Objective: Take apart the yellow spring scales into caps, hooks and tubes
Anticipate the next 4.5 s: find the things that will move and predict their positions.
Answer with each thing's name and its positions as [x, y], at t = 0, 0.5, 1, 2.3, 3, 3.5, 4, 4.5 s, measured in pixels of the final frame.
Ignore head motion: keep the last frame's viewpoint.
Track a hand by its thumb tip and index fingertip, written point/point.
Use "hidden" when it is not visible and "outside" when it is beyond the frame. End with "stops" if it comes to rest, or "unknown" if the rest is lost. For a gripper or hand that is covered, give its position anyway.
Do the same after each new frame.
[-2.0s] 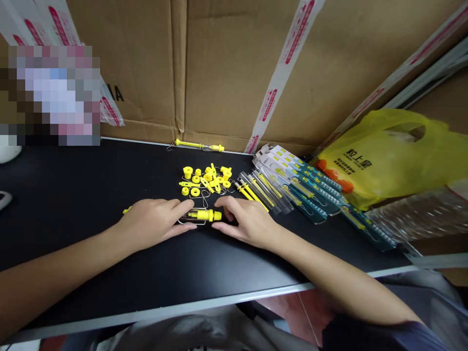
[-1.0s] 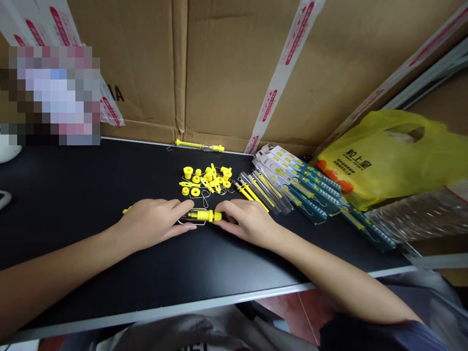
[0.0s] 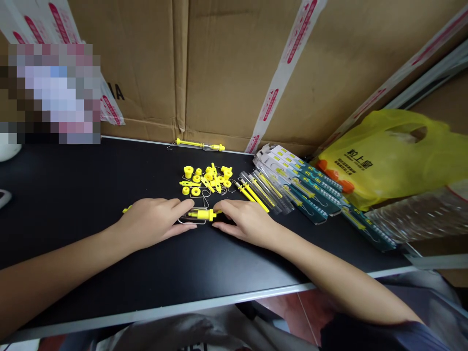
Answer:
small yellow screw cap: [219, 213] [221, 208] [217, 201] hidden hidden hidden hidden hidden
metal wire loop handle: [192, 221] [193, 221] [192, 222] [198, 222] [214, 215] [211, 217] [216, 223] [218, 228]
yellow cylindrical end cap: [205, 214] [206, 214] [205, 218] [210, 213] [212, 203] [213, 205] [211, 206] [215, 216]
left hand: [192, 223]/[188, 207] [193, 224]/[188, 208] [191, 226]/[185, 212] [189, 219]/[193, 210] [190, 214]/[205, 198] [182, 215]/[209, 201] [192, 217]/[206, 198] [195, 223]/[212, 208]
right hand: [215, 224]/[216, 214] [220, 212]/[218, 209] [217, 204]/[213, 201] [214, 222]/[209, 209] [210, 221]/[206, 228] [212, 226]/[207, 227] [217, 219]/[219, 217] [218, 218]/[216, 223]

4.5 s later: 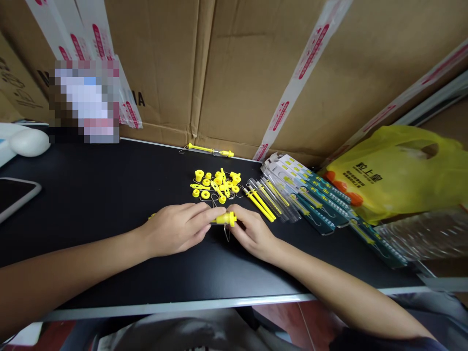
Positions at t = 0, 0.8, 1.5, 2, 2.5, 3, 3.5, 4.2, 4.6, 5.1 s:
yellow spring scale body with rod and spring: [202, 219] [209, 216] [206, 214] [207, 216] [205, 215] [208, 216] [206, 214] [200, 217] [189, 218] [189, 220]
metal wire loop handle: [227, 231] [237, 226] [234, 220] [234, 223] [232, 223] [233, 222] [236, 222] [239, 218] [235, 214] [224, 205]
yellow cylindrical end cap: [225, 219] [234, 212] [227, 209] [228, 211] [227, 213] [229, 211] [229, 211] [224, 215] [222, 220] [225, 226]
left hand: [206, 225]/[223, 211] [227, 219]/[222, 214] [224, 217]/[220, 209] [228, 218]/[221, 221] [223, 219]/[224, 211] [225, 218]/[227, 206] [227, 218]/[227, 211] [225, 222]/[220, 214] [221, 224]/[215, 219] [223, 229]/[218, 223]
right hand: [228, 222]/[226, 226] [233, 213]/[231, 219] [232, 210]/[231, 218] [231, 212]/[230, 210] [228, 210]/[229, 212] [230, 208]/[231, 212] [233, 208]/[230, 209] [235, 207]/[228, 208] [234, 208]/[229, 206] [234, 202]/[223, 193]

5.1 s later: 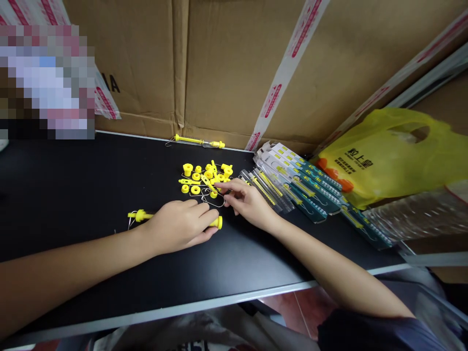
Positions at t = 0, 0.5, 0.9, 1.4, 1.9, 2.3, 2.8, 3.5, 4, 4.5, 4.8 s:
yellow spring scale body with rod and spring: [178, 219] [180, 216] [182, 216] [179, 212] [174, 201] [177, 204] [181, 206] [182, 205] [180, 204] stops
yellow cylindrical end cap: [216, 222] [219, 222] [221, 222] [218, 214] [209, 199] [213, 204] [215, 204] [222, 203] [227, 199] stops
left hand: [214, 226]/[209, 220] [212, 225]/[214, 217] [212, 224]/[214, 217] [209, 218]/[210, 211] [203, 204]/[204, 197] [207, 209]/[210, 201] [205, 209]/[208, 202] [205, 209]/[207, 201] [204, 207]/[207, 199] [203, 207]/[204, 201] [203, 210]/[203, 206]
right hand: [226, 197]/[213, 188] [220, 204]/[214, 196] [218, 194]/[219, 194] [213, 200]/[203, 197] [221, 204]/[208, 191] [216, 211]/[215, 205] [218, 212]/[219, 205] [225, 208]/[224, 204] [231, 204]/[227, 198] [236, 203]/[232, 197] [235, 205]/[231, 198]

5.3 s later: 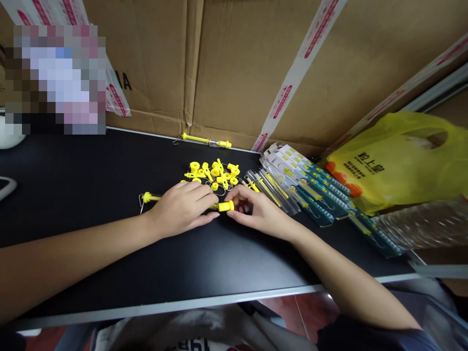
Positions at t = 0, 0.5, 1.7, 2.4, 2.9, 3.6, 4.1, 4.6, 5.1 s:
yellow spring scale body with rod and spring: [184, 203] [184, 202] [184, 199] [184, 199] [185, 203] [203, 198] [198, 203] [199, 207] [199, 208]
yellow cylindrical end cap: [227, 206] [231, 199] [231, 195] [223, 183] stops
clear plastic tube: [211, 207] [207, 205] [207, 203] [207, 203] [209, 210] [214, 197] [210, 200] [224, 208] [231, 200]
left hand: [217, 212]/[213, 204] [212, 202]/[211, 199] [205, 185]/[202, 187] [207, 193]/[206, 192] [209, 200]/[208, 202] [201, 204]/[206, 195] [198, 207]/[202, 201] [200, 214]/[205, 205] [199, 216]/[203, 203]
right hand: [230, 213]/[228, 204] [234, 206]/[232, 197] [234, 201]/[230, 190] [228, 191]/[221, 179] [212, 221]/[214, 206] [237, 198]/[236, 190] [235, 196]/[238, 192] [226, 220]/[218, 201] [233, 208]/[222, 193]

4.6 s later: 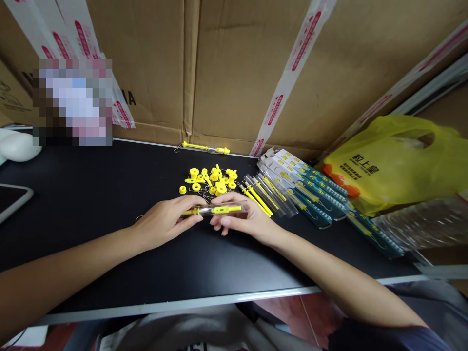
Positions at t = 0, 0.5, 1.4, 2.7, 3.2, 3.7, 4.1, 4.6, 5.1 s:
yellow spring scale body with rod and spring: [199, 211] [198, 211] [201, 208] [198, 211] [199, 212] [199, 209] [197, 213] [193, 218] [197, 222]
clear plastic tube: [221, 210] [227, 202] [275, 167] [265, 188] [268, 194] stops
left hand: [199, 216]/[205, 208] [199, 219]/[203, 207] [196, 213]/[199, 209] [195, 215]/[199, 212] [196, 216]/[200, 213] [196, 215]/[200, 211] [198, 220]/[202, 206] [202, 221]/[203, 219] [201, 226]/[204, 224]
right hand: [223, 222]/[216, 204] [229, 210]/[219, 197] [278, 162]/[267, 168] [261, 183]/[263, 174] [219, 223]/[214, 207] [222, 213]/[222, 217] [219, 221]/[219, 224] [217, 225]/[220, 231] [215, 231]/[221, 236]

